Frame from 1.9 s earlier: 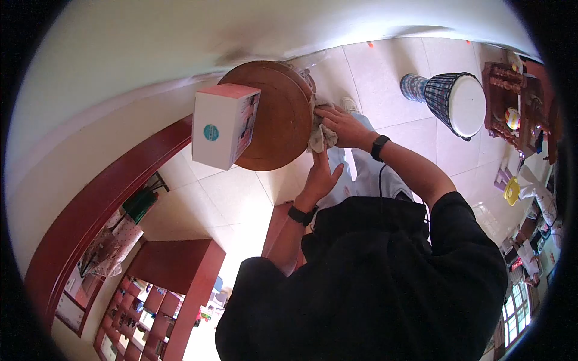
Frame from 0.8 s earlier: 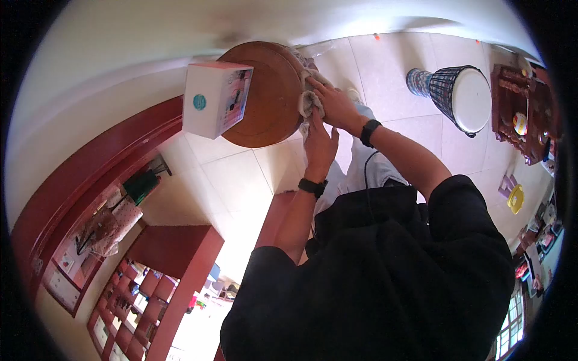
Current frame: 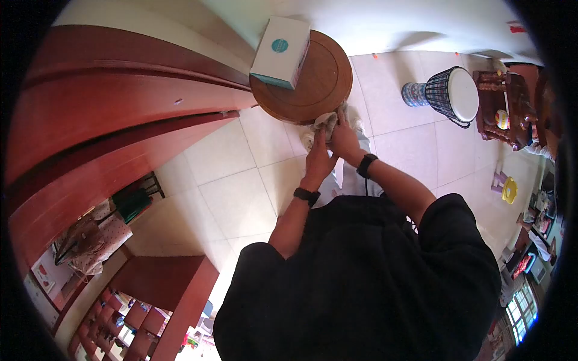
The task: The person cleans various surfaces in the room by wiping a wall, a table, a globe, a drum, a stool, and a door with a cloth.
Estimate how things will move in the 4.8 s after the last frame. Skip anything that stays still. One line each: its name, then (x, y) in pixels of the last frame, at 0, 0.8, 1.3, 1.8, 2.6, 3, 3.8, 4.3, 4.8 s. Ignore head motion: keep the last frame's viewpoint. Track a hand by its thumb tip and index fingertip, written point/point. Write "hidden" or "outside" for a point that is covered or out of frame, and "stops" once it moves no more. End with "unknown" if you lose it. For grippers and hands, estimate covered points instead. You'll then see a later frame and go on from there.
grey-beige cleaning cloth: (324, 125) (295, 130) (284, 54) (47, 138) (54, 139) (68, 129) (62, 143) (89, 119) (38, 184)
left hand: (339, 151)/(323, 124) (313, 165)/(291, 129) (301, 87)/(293, 57) (72, 152)/(57, 144) (71, 158)/(43, 154) unknown
right hand: (328, 135)/(332, 118) (307, 162)/(295, 137) (332, 127)/(276, 66) (84, 151)/(44, 171) (77, 137)/(47, 147) (88, 126)/(55, 144) (81, 144)/(50, 151) (100, 122)/(87, 100) (52, 189)/(35, 196)

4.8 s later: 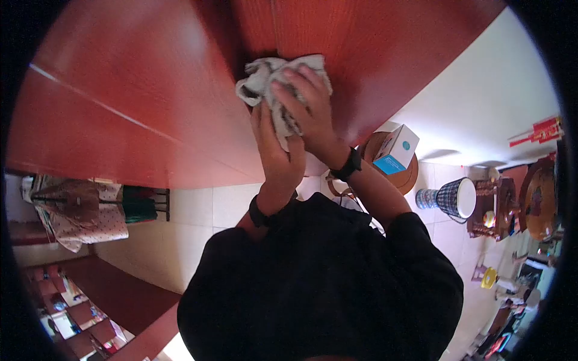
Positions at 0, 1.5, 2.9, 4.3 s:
grey-beige cleaning cloth: (281, 88) (332, 96) (177, 148) (121, 163)
left hand: (291, 129)/(265, 98) (338, 130)/(320, 100) (188, 174)/(170, 154) (136, 175)/(122, 167)
right hand: (279, 114)/(269, 88) (329, 120)/(338, 96) (184, 168)/(168, 149) (131, 179)/(112, 170)

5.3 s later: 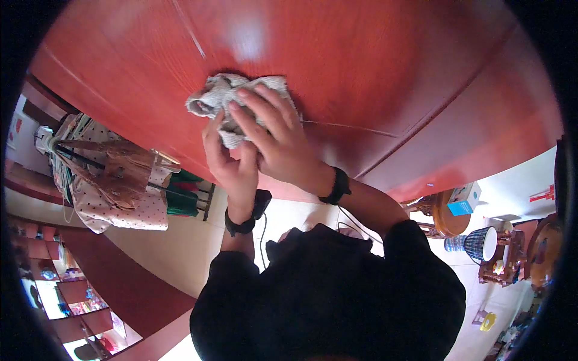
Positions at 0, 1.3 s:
grey-beige cleaning cloth: (237, 105) (361, 170)
left hand: (245, 138)/(222, 115) (362, 185)/(358, 171)
right hand: (242, 142)/(232, 108) (356, 183)/(362, 170)

